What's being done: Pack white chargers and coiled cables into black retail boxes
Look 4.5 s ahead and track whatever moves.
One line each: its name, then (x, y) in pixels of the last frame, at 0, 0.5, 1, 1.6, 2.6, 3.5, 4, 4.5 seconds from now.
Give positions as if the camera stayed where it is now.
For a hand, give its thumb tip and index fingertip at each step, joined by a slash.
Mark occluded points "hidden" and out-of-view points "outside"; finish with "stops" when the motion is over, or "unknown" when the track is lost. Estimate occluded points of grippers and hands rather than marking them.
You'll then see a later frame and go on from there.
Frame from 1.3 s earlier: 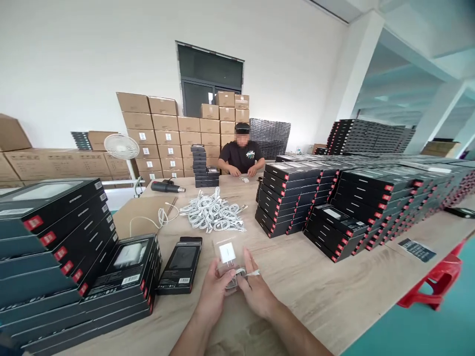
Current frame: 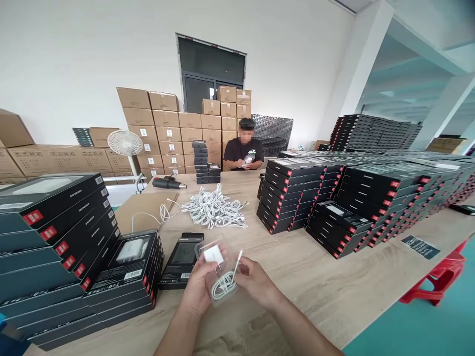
clear plastic tray with white charger and coiled cable: (218, 272) (221, 273) (222, 274) (224, 279) (230, 282) (242, 288) (256, 243) (258, 236)
black retail box: (183, 259) (183, 259) (183, 259) (183, 259) (183, 259) (183, 259) (209, 271) (219, 267)
left hand: (220, 263)/(216, 245) (222, 261)/(217, 246) (227, 263)/(220, 245) (225, 269)/(222, 252) (229, 272)/(225, 252) (222, 257)/(215, 248) (212, 279)/(213, 243) (218, 286)/(228, 234)
right hand: (234, 278)/(227, 266) (237, 260)/(234, 246) (236, 261)/(226, 252) (238, 266)/(227, 255) (243, 274)/(231, 258) (250, 254)/(246, 250) (276, 245)/(277, 237) (283, 241)/(281, 229)

